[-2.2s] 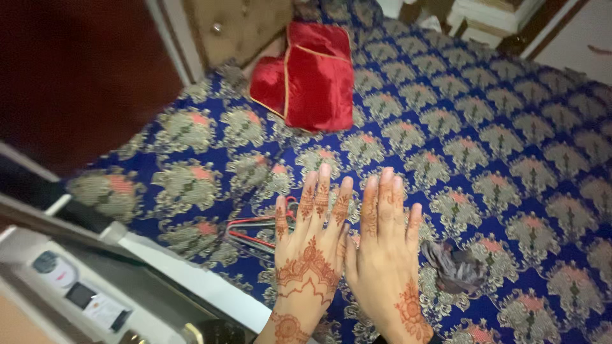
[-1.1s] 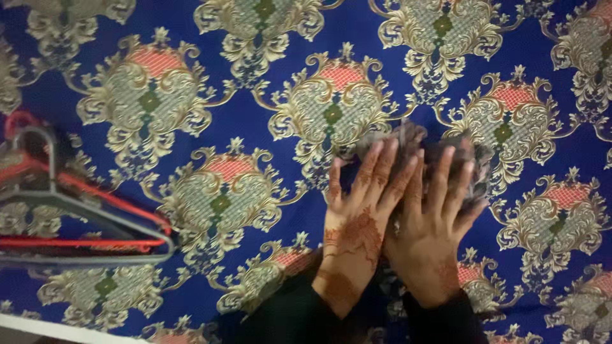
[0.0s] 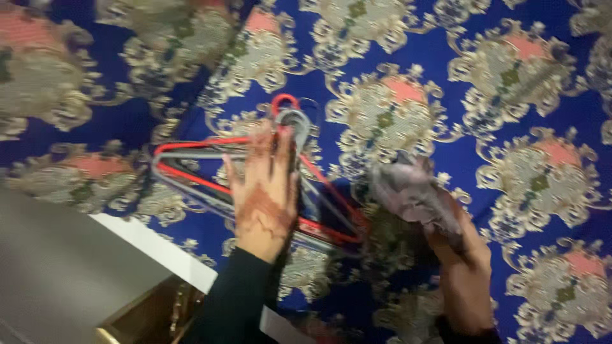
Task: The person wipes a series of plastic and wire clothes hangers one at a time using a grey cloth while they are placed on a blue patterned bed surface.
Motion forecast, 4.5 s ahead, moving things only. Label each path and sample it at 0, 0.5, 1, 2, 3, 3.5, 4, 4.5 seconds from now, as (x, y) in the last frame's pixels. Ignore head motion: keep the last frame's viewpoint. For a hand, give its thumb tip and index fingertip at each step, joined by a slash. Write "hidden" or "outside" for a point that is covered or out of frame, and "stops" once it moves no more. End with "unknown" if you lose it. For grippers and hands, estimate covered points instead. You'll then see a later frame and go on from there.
grey cloth: (413, 194) (438, 199) (465, 213) (492, 211) (343, 165) (378, 143) (382, 114) (428, 105)
red plastic hanger: (277, 182) (280, 197) (283, 203) (302, 182) (266, 183) stops
light grey plastic hanger: (282, 199) (298, 218) (322, 222) (360, 175) (350, 173) stops
thin wire hanger: hidden hidden hidden (377, 204) (355, 202) stops
dark grey plastic hanger: (263, 186) (276, 205) (295, 206) (222, 176) stops
thin purple-grey hanger: hidden (283, 212) (286, 212) (214, 183) stops
left hand: (292, 176)/(282, 132) (230, 188)/(235, 164) (244, 202)/(261, 177) (332, 222)/(301, 180) (286, 219)/(284, 190) stops
right hand: (429, 225)/(437, 192) (411, 222)/(424, 195) (454, 236)/(473, 208) (503, 248)/(525, 217) (326, 210)/(301, 184) (382, 178)/(353, 163) (391, 155)/(381, 132) (435, 153)/(420, 123)

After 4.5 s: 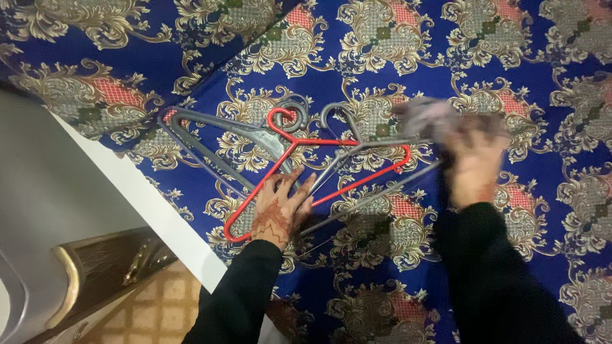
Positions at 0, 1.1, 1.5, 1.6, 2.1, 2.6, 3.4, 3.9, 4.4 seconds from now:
grey cloth: (445, 122) (386, 148) (275, 210) (287, 212) (333, 188) (333, 211) (319, 194) stops
red plastic hanger: (308, 169) (308, 169) (308, 169) (308, 169) (308, 169) (308, 169) (286, 151) (271, 126) (258, 123)
light grey plastic hanger: (371, 168) (371, 168) (355, 183) (354, 183) (345, 189) (345, 191) (335, 206) (335, 206) (341, 213)
left hand: (309, 202)/(315, 175) (318, 206)/(306, 165) (261, 236)/(266, 209) (261, 233)/(269, 206) (247, 224)/(263, 186) (252, 220)/(266, 187) (253, 232)/(266, 204) (233, 193)/(241, 179) (264, 238)/(254, 229)
right hand: (453, 165)/(446, 135) (408, 194)/(396, 161) (303, 255)/(275, 245) (330, 244)/(302, 235) (349, 231)/(334, 209) (373, 250)/(353, 227) (341, 216)/(342, 199) (354, 230)/(348, 198) (302, 225)/(285, 201)

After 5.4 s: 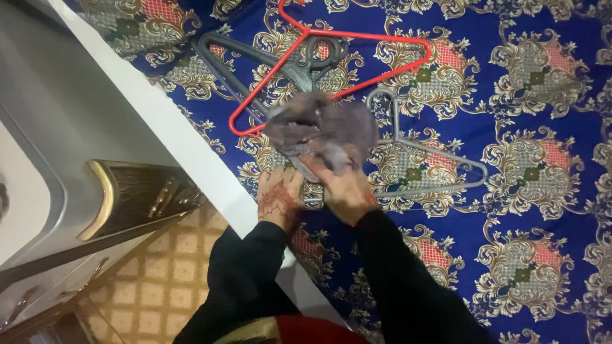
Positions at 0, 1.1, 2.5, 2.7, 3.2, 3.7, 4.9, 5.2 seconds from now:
grey cloth: (320, 132) (543, 130) (419, 204) (430, 208) (519, 240) (439, 220) (468, 201) (505, 187)
light grey plastic hanger: (392, 167) (388, 162) (407, 163) stops
thin wire hanger: (363, 186) (363, 186) (455, 205) (461, 213) (466, 222) (457, 230) (450, 230) (451, 229)
left hand: (299, 184)/(301, 175) (273, 180)/(285, 168) (362, 209)/(370, 200) (363, 210)/(369, 201) (361, 205)/(363, 197) (358, 204)/(360, 195) (379, 232)/(368, 198) (388, 230)/(389, 195)
right hand: (336, 178)/(317, 161) (586, 153)/(575, 130) (383, 247)/(393, 233) (416, 245)/(423, 233) (544, 263)/(559, 248) (418, 253)/(428, 233) (490, 225)/(487, 200) (512, 203)/(522, 201)

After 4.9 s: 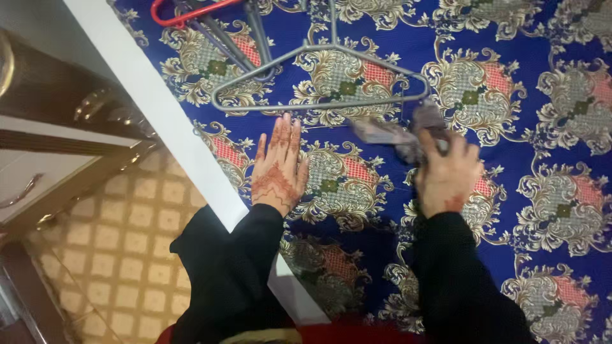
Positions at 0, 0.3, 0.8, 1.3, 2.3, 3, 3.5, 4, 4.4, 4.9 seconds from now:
grey cloth: (406, 134) (444, 118) (423, 117) (365, 163) (375, 207) (382, 205) (386, 204) (416, 189) (478, 155) (388, 125)
light grey plastic hanger: (325, 76) (325, 76) (325, 76) (325, 76) (325, 76) (325, 76) (324, 90) (353, 121) (387, 119) (401, 129)
thin wire hanger: (368, 148) (372, 150) (395, 145) (407, 154) (447, 169) (502, 194) (515, 194) hidden hidden hidden
left hand: (306, 160)/(292, 120) (317, 159)/(316, 118) (349, 168)/(332, 120) (345, 172)/(332, 122) (389, 154)/(403, 145) (393, 151)/(435, 133) (335, 140)/(349, 113) (354, 167)/(376, 152) (393, 157)/(421, 141) (333, 159)/(312, 111)
right hand: (428, 160)/(424, 131) (451, 135)/(459, 132) (449, 146)/(437, 121) (389, 194)/(385, 172) (373, 216)/(377, 207) (361, 210)/(367, 203) (389, 223)/(404, 207) (440, 179)/(443, 177) (531, 150)/(524, 141) (386, 140)/(390, 137)

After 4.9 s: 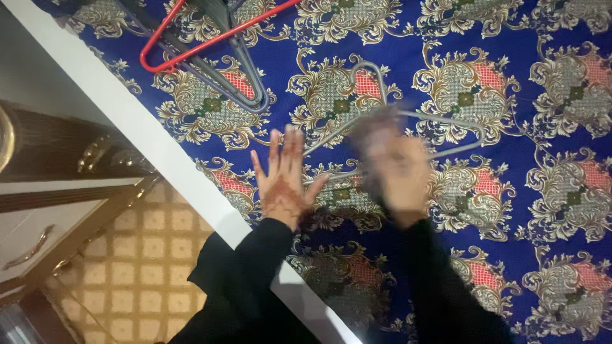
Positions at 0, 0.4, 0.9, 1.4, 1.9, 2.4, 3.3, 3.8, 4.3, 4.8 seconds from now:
grey cloth: (375, 136) (366, 144) (366, 149) (390, 149) (309, 111) (330, 111) (380, 97) (389, 106) (376, 117) (445, 134)
light grey plastic hanger: (387, 139) (383, 146) (377, 146) (369, 148) (367, 146) (359, 152) (359, 146) (361, 146) (361, 147) (365, 144)
left hand: (327, 174)/(299, 131) (322, 184)/(290, 135) (320, 185)/(286, 133) (315, 188)/(279, 133) (311, 189)/(282, 136) (315, 192)/(263, 129) (310, 184)/(288, 132) (309, 182)/(304, 136) stops
right hand: (375, 150)/(379, 147) (378, 174)/(380, 163) (371, 170)/(370, 167) (412, 174)/(407, 156) (324, 150)/(318, 128) (357, 134)/(349, 112) (385, 130)/(389, 107) (410, 139)/(399, 124) (386, 137)/(378, 126) (464, 162)/(457, 140)

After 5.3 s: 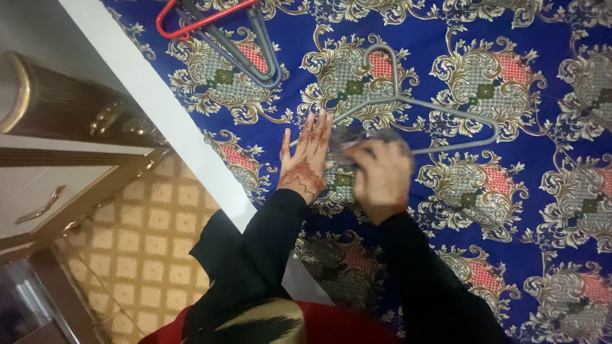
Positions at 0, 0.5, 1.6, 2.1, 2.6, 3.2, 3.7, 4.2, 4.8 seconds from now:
grey cloth: (363, 143) (442, 134) (420, 54) (332, 83) (381, 115) (355, 154) (412, 108) (465, 129) (477, 180)
light grey plastic hanger: (397, 126) (391, 127) (393, 127) (394, 131) (398, 126) (416, 113) (403, 52) (405, 105) (368, 120)
left hand: (328, 165)/(329, 118) (327, 164)/(325, 118) (327, 163)/(327, 116) (327, 169)/(326, 124) (331, 166)/(325, 120) (324, 146)/(317, 131) (359, 115)/(356, 55) (367, 158)/(359, 106) (348, 163)/(346, 125)
right hand: (361, 166)/(350, 153) (462, 152)/(454, 131) (426, 77)/(430, 45) (344, 119)/(329, 101) (400, 145)/(394, 127) (337, 175)/(339, 142) (453, 115)/(451, 78) (508, 123)/(502, 103) (510, 158)/(511, 160)

